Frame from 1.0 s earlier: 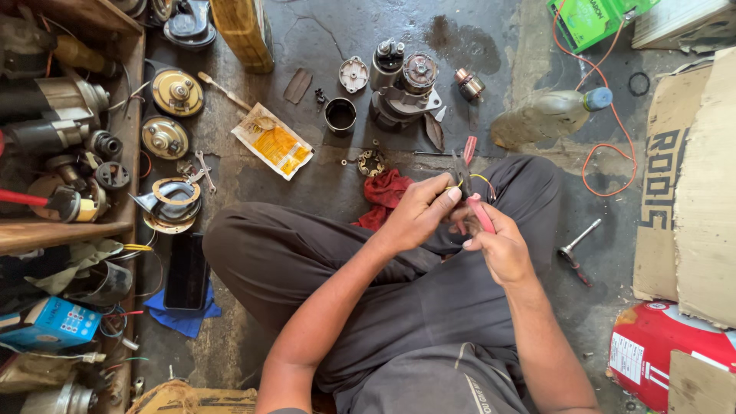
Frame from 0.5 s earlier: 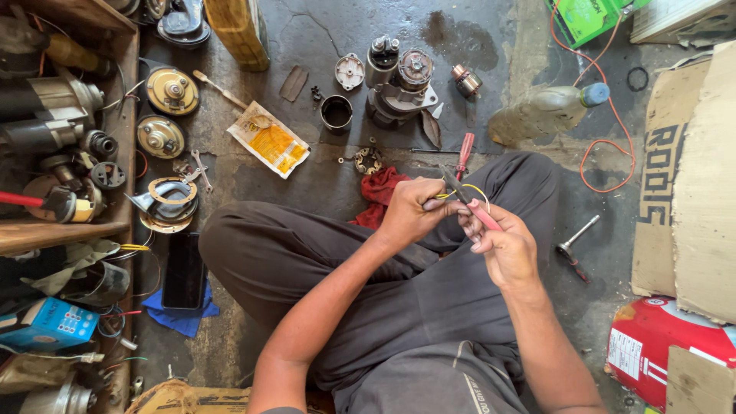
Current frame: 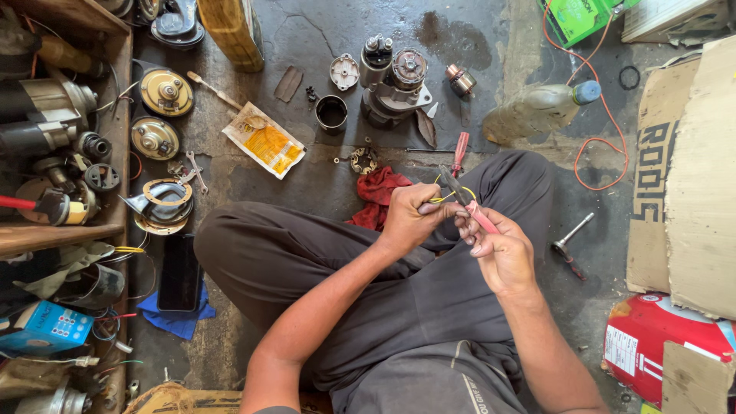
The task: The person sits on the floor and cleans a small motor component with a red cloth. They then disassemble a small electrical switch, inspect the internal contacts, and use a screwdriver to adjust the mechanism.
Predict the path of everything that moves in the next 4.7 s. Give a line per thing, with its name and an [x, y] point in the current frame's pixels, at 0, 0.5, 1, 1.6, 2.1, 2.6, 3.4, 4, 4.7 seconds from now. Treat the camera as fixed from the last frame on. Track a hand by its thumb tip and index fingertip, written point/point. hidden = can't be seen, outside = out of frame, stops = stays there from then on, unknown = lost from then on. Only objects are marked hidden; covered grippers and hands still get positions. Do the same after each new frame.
red-handled pliers: [470, 205] [471, 196] [489, 192] [467, 191] [461, 199] [455, 202] [464, 195] [465, 192] [457, 184]
short yellow wire: [455, 191] [453, 178] [470, 173] [451, 173] [439, 175] [431, 188] [446, 172] [443, 183] [439, 162]
left hand: [459, 206]/[437, 208] [453, 194]/[424, 198] [438, 175]/[440, 177] [443, 178]/[444, 176] [442, 194]/[436, 189] [383, 163]/[390, 112] [437, 187]/[448, 170] [450, 193]/[425, 196] [437, 175]/[436, 168]
right hand: [483, 250]/[475, 229] [467, 238]/[465, 200] [469, 233]/[477, 214] [459, 228]/[463, 212] [459, 231]/[451, 211] [454, 231]/[454, 223] [457, 225]/[457, 215] [479, 229]/[463, 204] [463, 225]/[447, 192]

